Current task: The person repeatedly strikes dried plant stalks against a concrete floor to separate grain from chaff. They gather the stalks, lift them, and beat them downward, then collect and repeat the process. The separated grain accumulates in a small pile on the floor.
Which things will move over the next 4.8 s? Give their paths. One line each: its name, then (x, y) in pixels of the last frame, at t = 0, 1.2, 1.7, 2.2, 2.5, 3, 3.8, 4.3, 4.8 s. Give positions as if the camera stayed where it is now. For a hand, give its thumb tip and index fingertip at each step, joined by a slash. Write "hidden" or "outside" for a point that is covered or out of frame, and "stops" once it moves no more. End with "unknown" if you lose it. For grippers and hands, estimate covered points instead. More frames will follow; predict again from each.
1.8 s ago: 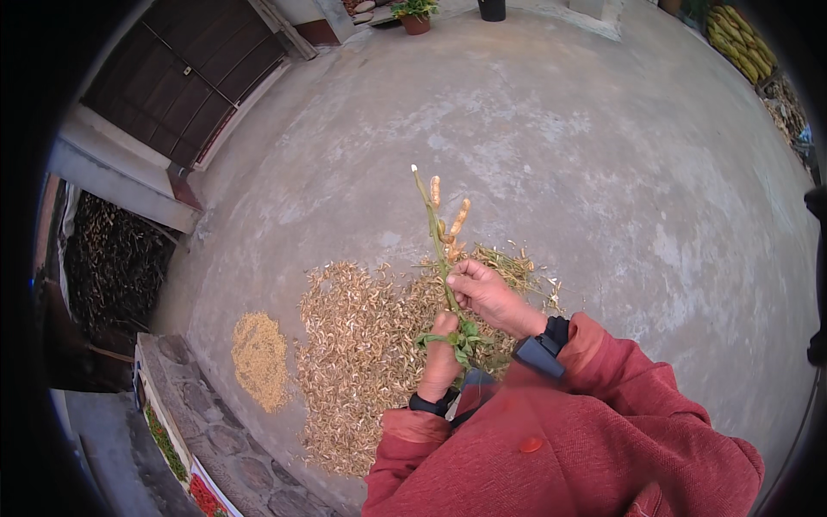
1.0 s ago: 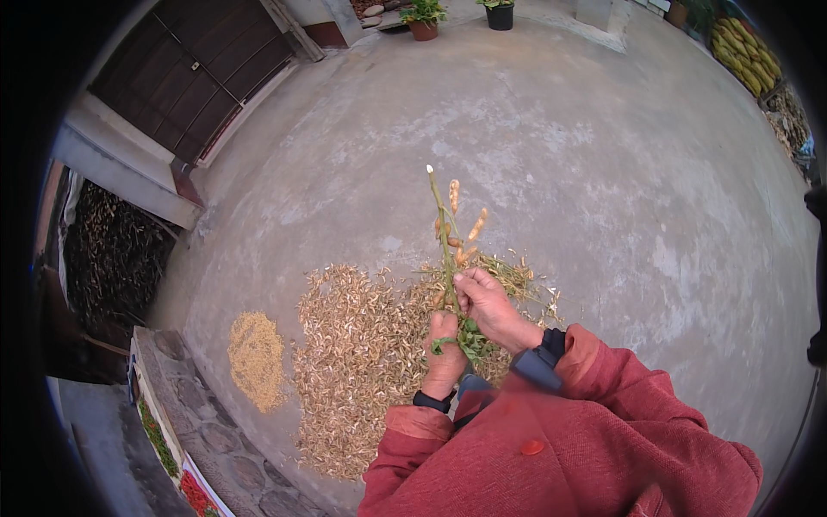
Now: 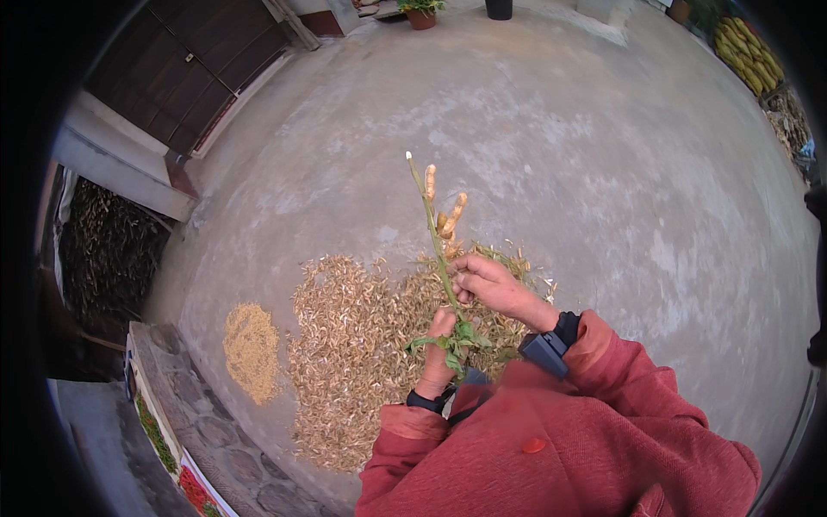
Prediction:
green soybean stalk with leaves and pods: (447, 283) (455, 296) (464, 302) (445, 311) (453, 310) (446, 310) (414, 299) (433, 321) (447, 322)
left hand: (469, 328)/(466, 321) (452, 343)/(462, 333) (471, 333)/(470, 330) (451, 340)/(456, 343) (456, 348)/(459, 349) (425, 337)/(429, 334) (363, 351)/(355, 347) (422, 318)/(428, 311) (463, 322)/(461, 316)
right hand: (461, 278)/(449, 272) (465, 285)/(463, 279) (476, 284)/(474, 278) (482, 252)/(473, 251) (477, 232)/(471, 234) (481, 239)/(482, 239) (493, 238)/(492, 237) (461, 265)/(461, 268) (462, 268)/(463, 269)

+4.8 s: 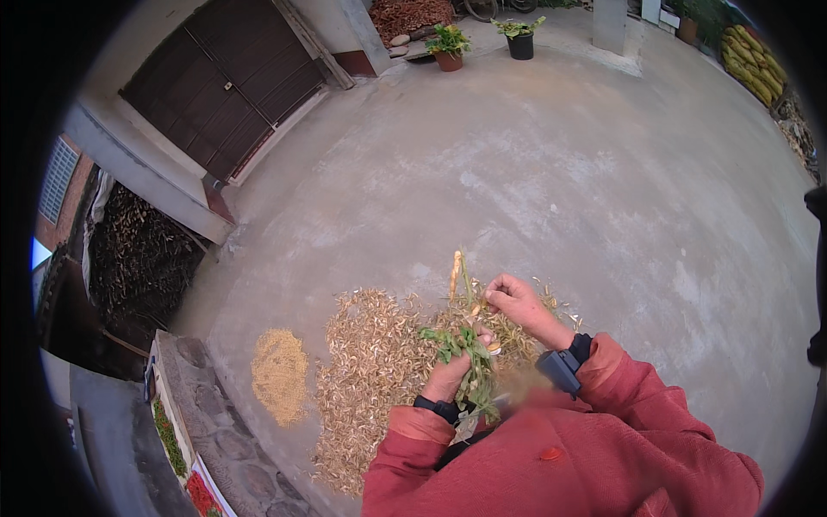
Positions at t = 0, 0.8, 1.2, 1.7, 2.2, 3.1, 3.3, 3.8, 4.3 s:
green soybean stalk with leaves and pods: (473, 343) (477, 343) (473, 344) (469, 344) (441, 353) (417, 371) (430, 369) (438, 359) (443, 355)
left hand: (487, 341)/(486, 337) (484, 329)/(485, 326) (481, 330)/(485, 330) (479, 336)/(479, 334) (450, 346)/(452, 341) (425, 363)/(428, 357) (439, 363)/(443, 357) (445, 355)/(454, 356) (452, 354)/(461, 349)
right hand: (488, 295)/(488, 296) (484, 301)/(479, 299) (480, 312)/(477, 312) (482, 325)/(478, 318) (506, 303)/(505, 304) (420, 343)/(409, 329) (429, 343)/(415, 334) (432, 329)/(431, 326) (438, 321)/(435, 320)

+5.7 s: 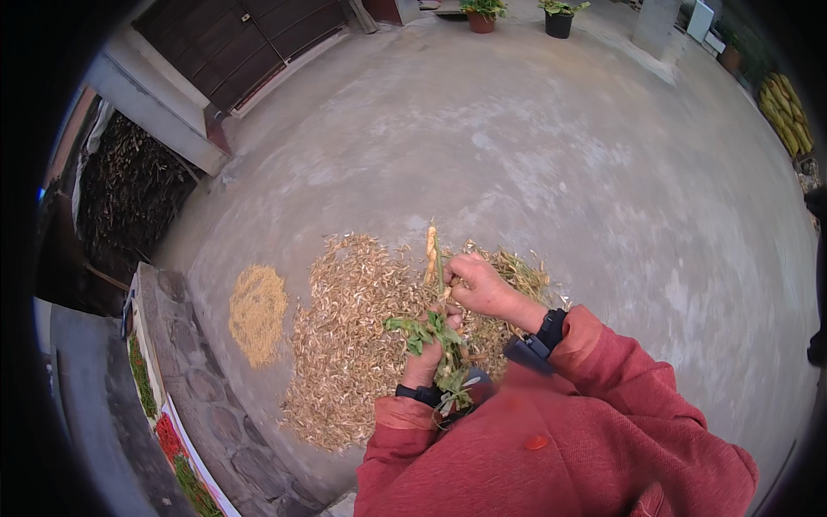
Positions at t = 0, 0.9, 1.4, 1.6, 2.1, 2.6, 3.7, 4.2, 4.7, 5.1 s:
left hand: (457, 318)/(455, 314) (462, 321)/(460, 315) (469, 318)/(469, 313) (471, 321)/(471, 314) (469, 324)/(469, 316) (470, 323)/(469, 317) (451, 326)/(451, 322) (440, 331)/(437, 328) (446, 333)/(442, 326) (442, 337)/(433, 330)
right hand: (458, 285)/(449, 280) (453, 262)/(443, 252) (455, 260)/(448, 261) (457, 258)/(450, 255) (453, 259)/(451, 260) (452, 270)/(440, 264) (484, 269)/(480, 267) (466, 261)/(464, 268) (465, 265)/(469, 275) (463, 287)/(459, 282)

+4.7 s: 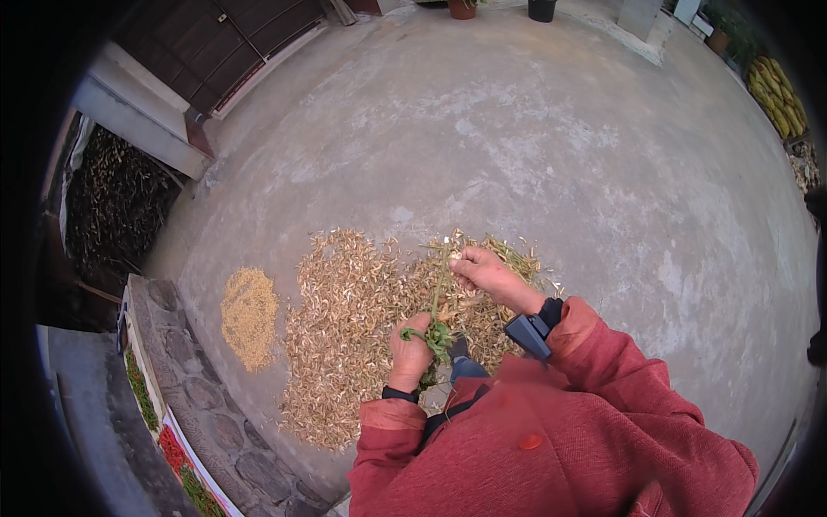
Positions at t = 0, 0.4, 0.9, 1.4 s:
green soybean stalk with leaves and pods: (434, 317) (427, 318) (424, 322) (414, 327)
left hand: (435, 332)/(431, 325) (432, 335)/(422, 329) (421, 333)/(416, 330) (413, 331)/(411, 321)
right hand: (451, 262)/(456, 272) (450, 285)/(447, 280) (448, 298)/(442, 292) (435, 309)/(428, 304)

